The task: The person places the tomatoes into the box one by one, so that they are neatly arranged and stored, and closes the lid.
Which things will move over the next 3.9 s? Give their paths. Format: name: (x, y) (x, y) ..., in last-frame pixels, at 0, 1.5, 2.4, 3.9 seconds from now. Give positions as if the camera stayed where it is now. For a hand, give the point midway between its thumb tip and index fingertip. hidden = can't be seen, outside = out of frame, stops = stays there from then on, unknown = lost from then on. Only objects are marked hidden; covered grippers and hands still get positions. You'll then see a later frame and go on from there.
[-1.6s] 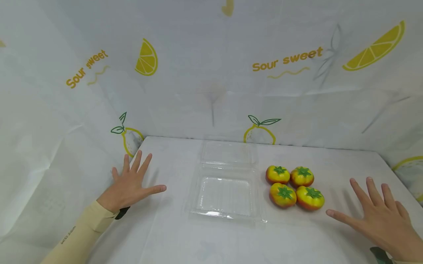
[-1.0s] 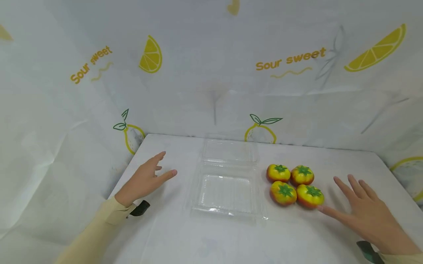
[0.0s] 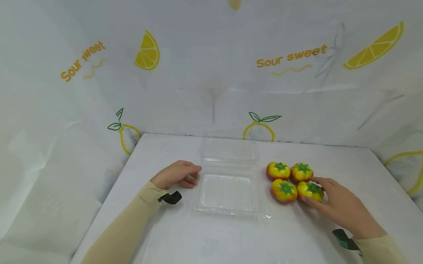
yellow-red tomato: (310, 192) (302, 174) (227, 169) (213, 177)
right hand: (313, 190) (304, 174) (230, 169) (215, 179)

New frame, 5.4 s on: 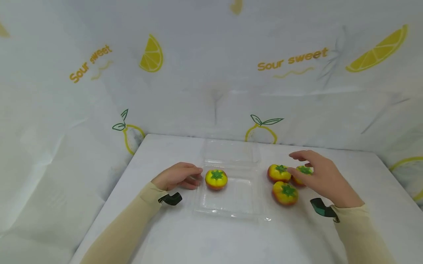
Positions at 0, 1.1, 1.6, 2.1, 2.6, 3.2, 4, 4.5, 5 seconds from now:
yellow-red tomato: (303, 175) (304, 175) (303, 176) (307, 176) (310, 175) (310, 169) (277, 168) (244, 179) (220, 190)
right hand: (293, 164) (307, 173) (308, 174) (312, 174) (317, 172) (316, 167) (283, 167) (248, 181) (223, 191)

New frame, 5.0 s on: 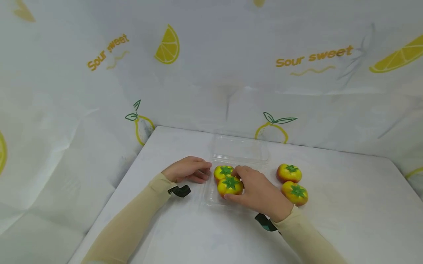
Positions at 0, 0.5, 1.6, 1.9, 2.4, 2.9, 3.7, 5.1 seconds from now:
yellow-red tomato: (230, 186) (225, 191) (224, 194) stops
right hand: (233, 187) (228, 192) (228, 195) (234, 193) (266, 186) (302, 190) (302, 194) (303, 194)

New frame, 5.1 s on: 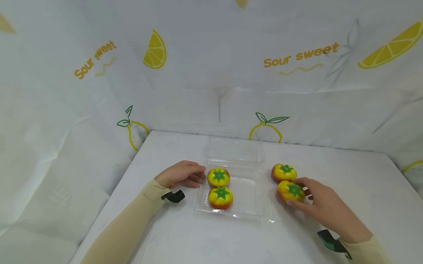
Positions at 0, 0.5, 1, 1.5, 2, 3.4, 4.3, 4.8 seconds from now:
yellow-red tomato: (290, 192) (289, 184) (268, 173) (250, 174) (242, 178) (242, 180) (245, 181) (245, 181)
right hand: (297, 194) (295, 186) (273, 175) (254, 176) (246, 181) (246, 182) (277, 165) (287, 168)

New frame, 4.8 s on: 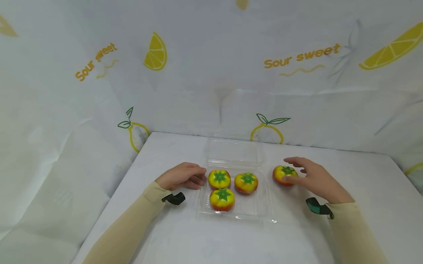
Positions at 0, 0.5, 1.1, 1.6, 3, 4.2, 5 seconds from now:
yellow-red tomato: (285, 175) (285, 176) (285, 175) (285, 174) (262, 182) (244, 202) (250, 198)
right hand: (288, 169) (289, 172) (287, 174) (288, 173) (266, 182) (248, 203) (255, 187)

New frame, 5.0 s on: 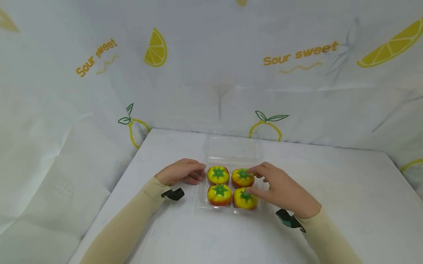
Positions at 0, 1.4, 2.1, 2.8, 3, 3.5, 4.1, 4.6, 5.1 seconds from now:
clear plastic hinged box: (231, 177) (231, 177) (233, 178) (234, 166) (233, 165) (234, 167) (235, 177) stops
left hand: (210, 172) (211, 152) (210, 151) (207, 144) (206, 140) (208, 145) (208, 151) (201, 172) (204, 184)
right hand: (253, 183) (266, 156) (269, 154) (271, 150) (273, 147) (273, 148) (273, 156) (272, 165) (279, 179)

